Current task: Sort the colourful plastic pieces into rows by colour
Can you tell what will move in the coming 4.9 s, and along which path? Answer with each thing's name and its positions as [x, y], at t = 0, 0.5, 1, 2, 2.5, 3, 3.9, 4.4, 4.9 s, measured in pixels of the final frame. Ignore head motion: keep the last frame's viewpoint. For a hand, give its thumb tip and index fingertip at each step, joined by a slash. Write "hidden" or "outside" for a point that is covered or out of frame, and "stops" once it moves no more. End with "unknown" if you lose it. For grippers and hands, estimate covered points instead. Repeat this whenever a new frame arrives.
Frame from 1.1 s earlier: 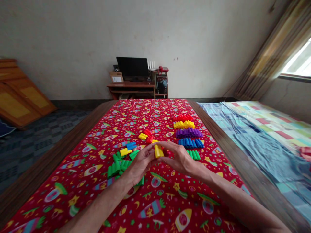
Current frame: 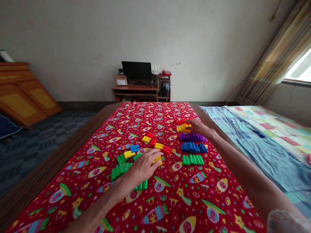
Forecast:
yellow plastic block: [157, 160] [156, 151] [158, 147] [186, 130] [196, 124] hidden hidden hidden hidden
yellow plastic block: [146, 139] [146, 139] [146, 139] [146, 139] [146, 139] [146, 143] [157, 143] [176, 127] [176, 128]
left hand: [159, 160]/[165, 155] [158, 156]/[157, 141] [158, 147]/[158, 147] [157, 151]/[157, 152] [155, 150]/[157, 151] [145, 147]/[148, 142] [159, 146]/[152, 141] [152, 143]/[151, 139] [151, 146]/[154, 145]
right hand: [186, 127]/[184, 125] [160, 151]/[156, 149] [161, 144]/[158, 142] unknown

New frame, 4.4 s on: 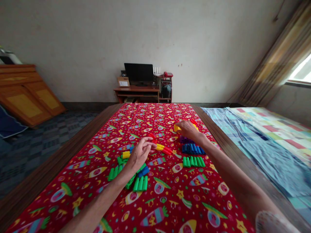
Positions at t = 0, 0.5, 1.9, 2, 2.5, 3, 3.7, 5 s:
yellow plastic block: [160, 148] [160, 148] [169, 129] [178, 127] [180, 127] [179, 128] hidden hidden
left hand: [153, 144]/[152, 140] [151, 146]/[154, 146] [152, 145]/[152, 145] [152, 146]/[152, 147] [152, 148]/[153, 148] [150, 146]/[151, 147] [142, 145]/[148, 144] [139, 145]/[145, 144]
right hand: [179, 130]/[177, 129] [178, 129]/[178, 129] [169, 134]/[167, 129] [179, 130]/[175, 125] [180, 129]/[178, 127] [180, 127]/[178, 127] [156, 148]/[154, 146] [178, 118]/[175, 119]

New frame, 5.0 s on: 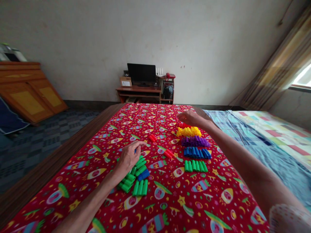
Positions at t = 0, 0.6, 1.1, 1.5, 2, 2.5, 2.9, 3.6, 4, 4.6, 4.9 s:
red plastic block: [152, 138] [153, 135] [140, 141] [168, 122] [180, 123] hidden hidden hidden hidden hidden hidden
red plastic block: [169, 154] [169, 154] [169, 154] [169, 154] [169, 154] [169, 154] [168, 154] [166, 153] [150, 151] [155, 146] [182, 119]
yellow plastic block: [126, 158] [126, 158] [126, 158] [126, 158] [126, 158] [126, 158] [134, 156] [140, 154] hidden hidden hidden
blue plastic block: hidden hidden hidden hidden hidden [137, 151] [142, 146] [149, 148] [148, 147] [147, 146] hidden
left hand: [140, 147]/[146, 146] [146, 149]/[147, 142] [145, 144]/[142, 140] [143, 143]/[142, 140] [141, 144]/[144, 143] [136, 146]/[140, 144] [142, 150]/[143, 146] [145, 150]/[146, 143] [153, 149]/[151, 154] [155, 150]/[155, 151] [152, 149]/[153, 148]
right hand: [180, 120]/[177, 121] [149, 139]/[153, 138] [146, 151]/[143, 144] [169, 127]/[167, 125] [180, 125]/[180, 123] [172, 122]/[173, 125] [153, 148]/[155, 150] [169, 153]/[164, 152] [157, 150]/[144, 140] [157, 148]/[158, 144] [183, 121]/[182, 120]

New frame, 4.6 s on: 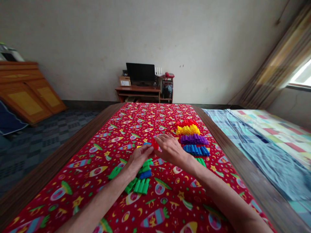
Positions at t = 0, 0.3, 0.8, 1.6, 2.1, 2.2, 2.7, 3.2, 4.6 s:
red plastic block: [155, 144] [181, 118] [181, 123] hidden hidden hidden hidden hidden hidden
yellow plastic block: hidden hidden hidden [146, 150] [153, 151] [147, 147] [156, 150] [181, 128] hidden
blue plastic block: [147, 144] hidden hidden [151, 146] [159, 151] [160, 154] [159, 162] stops
left hand: [156, 147]/[155, 149] [152, 147]/[154, 146] [151, 149]/[154, 149] [146, 151]/[150, 145] [153, 150]/[153, 150] [146, 143]/[145, 147] [158, 150]/[157, 149] [155, 148]/[155, 149] [156, 154]/[159, 157]
right hand: [157, 146]/[158, 142] [182, 120]/[181, 119] [182, 122]/[180, 121] [151, 166]/[148, 163] [158, 153]/[156, 149] [160, 153]/[162, 155] [155, 157]/[151, 147] [180, 132]/[179, 129] [171, 133]/[170, 134]

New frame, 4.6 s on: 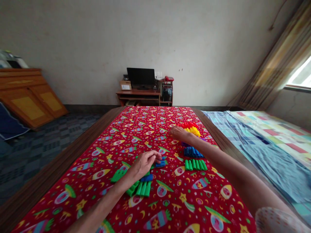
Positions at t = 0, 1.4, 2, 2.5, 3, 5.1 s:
yellow plastic block: hidden [176, 134] [175, 123] [175, 128] [176, 133] hidden
left hand: [157, 156]/[160, 159] [158, 157]/[161, 161] [159, 158]/[162, 162] [158, 158]/[161, 162] [158, 159]/[161, 162] [148, 169]/[151, 159]
right hand: [171, 135]/[170, 136] [177, 130]/[173, 128] [175, 126]/[170, 122] unknown

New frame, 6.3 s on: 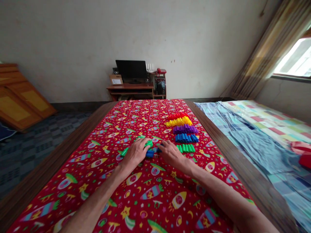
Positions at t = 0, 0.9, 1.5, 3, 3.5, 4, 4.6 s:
blue plastic block: [156, 150] [192, 134] hidden hidden hidden hidden hidden
green plastic block: [149, 144] [169, 137] [175, 136] [180, 148] [181, 148] hidden hidden
blue plastic block: [150, 154] [150, 154] [150, 154] [150, 154] [150, 154] [151, 152] [156, 150]
left hand: [148, 146]/[151, 142] [169, 137]/[170, 132] [178, 135]/[171, 128] [180, 155]/[181, 146] [181, 154]/[183, 146] [150, 157]/[155, 150] [159, 154]/[158, 153]
right hand: [163, 153]/[157, 149] [194, 136]/[188, 130] [175, 141]/[171, 137] [188, 143]/[190, 148] [186, 144]/[192, 150] [173, 144]/[175, 149] [160, 152]/[161, 152]

